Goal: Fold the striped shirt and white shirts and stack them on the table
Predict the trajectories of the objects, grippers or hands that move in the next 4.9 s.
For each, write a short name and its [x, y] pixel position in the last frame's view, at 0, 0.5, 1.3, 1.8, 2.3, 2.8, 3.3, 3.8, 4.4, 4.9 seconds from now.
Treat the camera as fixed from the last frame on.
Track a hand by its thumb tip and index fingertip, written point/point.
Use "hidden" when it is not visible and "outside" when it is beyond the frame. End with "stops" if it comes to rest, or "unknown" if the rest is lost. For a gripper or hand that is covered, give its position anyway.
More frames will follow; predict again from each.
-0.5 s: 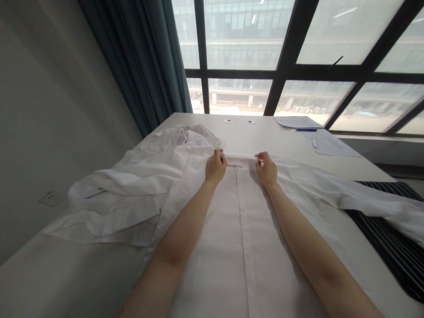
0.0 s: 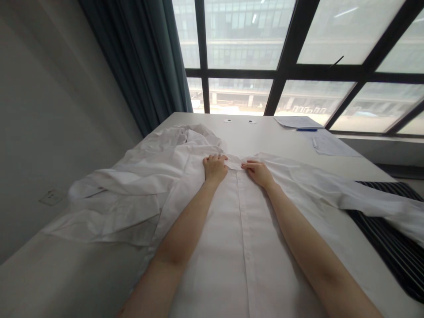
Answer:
left hand: [223, 165]/[227, 159] [222, 160]/[224, 159] [223, 161]/[228, 155] [223, 163]/[226, 154] [235, 171]/[240, 163] [236, 170]/[232, 159] [226, 165]/[225, 156] [226, 168]/[221, 157] [154, 167]/[153, 159] unknown
right hand: [248, 169]/[240, 168] [254, 164]/[251, 164] [260, 164]/[254, 158] [261, 163]/[255, 160] [247, 168]/[240, 162] [248, 168]/[245, 159] [253, 167]/[250, 157] [250, 168]/[254, 159] [277, 189]/[275, 173] [294, 223]/[286, 204]

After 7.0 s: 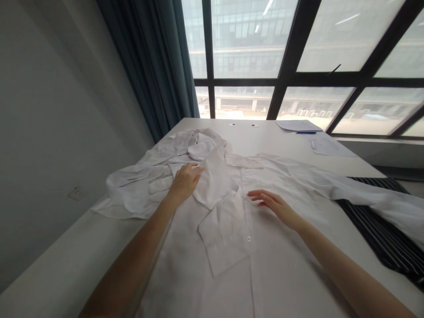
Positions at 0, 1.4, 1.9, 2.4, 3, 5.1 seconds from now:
left hand: [200, 175]/[205, 169] [187, 185]/[198, 177] [211, 163]/[216, 160] [201, 155]/[206, 150] [232, 200]/[237, 196] [189, 183]/[197, 175]

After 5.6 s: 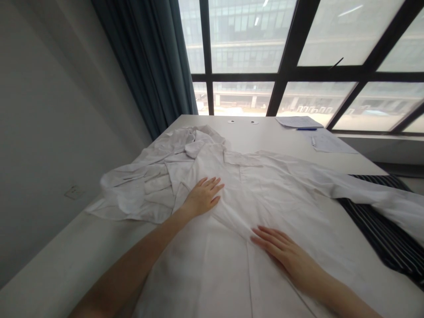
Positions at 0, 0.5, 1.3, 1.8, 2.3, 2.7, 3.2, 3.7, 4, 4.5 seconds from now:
left hand: [219, 196]/[225, 186] [227, 214]/[233, 206] [232, 238]/[255, 238] [254, 251]/[257, 249] [250, 242]/[257, 238] [251, 243]/[254, 241] [252, 250]/[253, 247] [259, 274]/[267, 260] [254, 251]/[259, 237] [251, 235]/[257, 222]
right hand: [267, 255]/[249, 239] [270, 254]/[263, 251] [274, 239]/[265, 230] [289, 221]/[284, 214] [287, 221]/[290, 229] [286, 222]/[290, 231] [289, 220]/[294, 227] [276, 239]/[265, 229] [277, 240]/[274, 240] [278, 242]/[277, 244]

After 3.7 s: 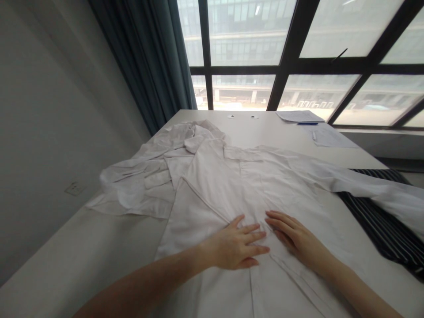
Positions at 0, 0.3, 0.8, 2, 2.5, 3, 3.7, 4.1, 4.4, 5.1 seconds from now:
left hand: [260, 265]/[267, 252] [255, 244]/[259, 231] [252, 228]/[257, 216] [263, 221]/[259, 222] [257, 220]/[257, 220] [246, 215]/[253, 208] [237, 205]/[241, 191] [234, 205]/[235, 188] [210, 178]/[212, 166] [221, 172]/[223, 161]
right hand: [276, 232]/[265, 222] [277, 233]/[274, 233] [278, 235]/[277, 237] [280, 234]/[282, 238] [276, 234]/[273, 232] [281, 241]/[260, 224] [280, 241]/[260, 224] [280, 240]/[260, 224] [281, 240]/[260, 224] [275, 245]/[260, 228]

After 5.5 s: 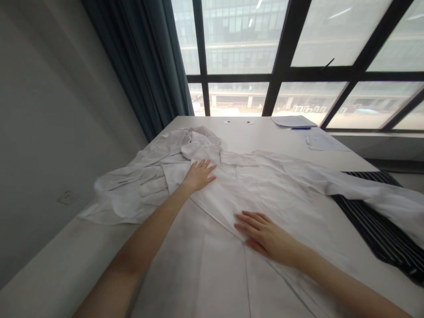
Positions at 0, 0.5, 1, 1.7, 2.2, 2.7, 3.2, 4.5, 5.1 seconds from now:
left hand: [215, 176]/[215, 166] [191, 168]/[194, 160] [192, 169]/[195, 163] [215, 177]/[219, 171] [212, 177]/[213, 168] [212, 177]/[215, 167] [238, 199]/[241, 186] [205, 172]/[202, 162] [202, 160]/[200, 151]
right hand: [247, 245]/[234, 228] [244, 247]/[232, 229] [244, 246]/[232, 228] [243, 252]/[228, 235] [247, 239]/[232, 227] [247, 245]/[231, 239] [247, 237]/[233, 225] stops

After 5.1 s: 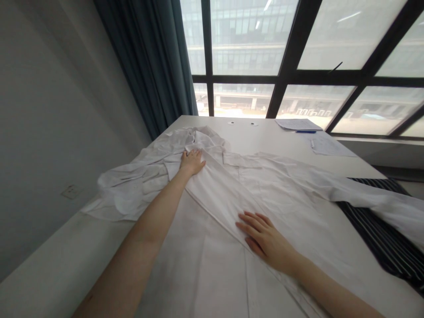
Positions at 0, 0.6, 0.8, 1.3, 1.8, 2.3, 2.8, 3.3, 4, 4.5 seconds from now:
left hand: [204, 160]/[203, 151] [204, 162]/[206, 155] [207, 163]/[206, 154] [214, 173]/[217, 166] [210, 189]/[211, 176] [207, 187]/[207, 175] [207, 187]/[208, 175] [207, 187]/[208, 175] [212, 192]/[216, 186] [241, 229]/[249, 216]
right hand: [248, 239]/[235, 226] [248, 239]/[236, 227] [248, 239]/[236, 227] [247, 239]/[235, 226] [248, 239]/[235, 227] [264, 221]/[255, 205] unknown

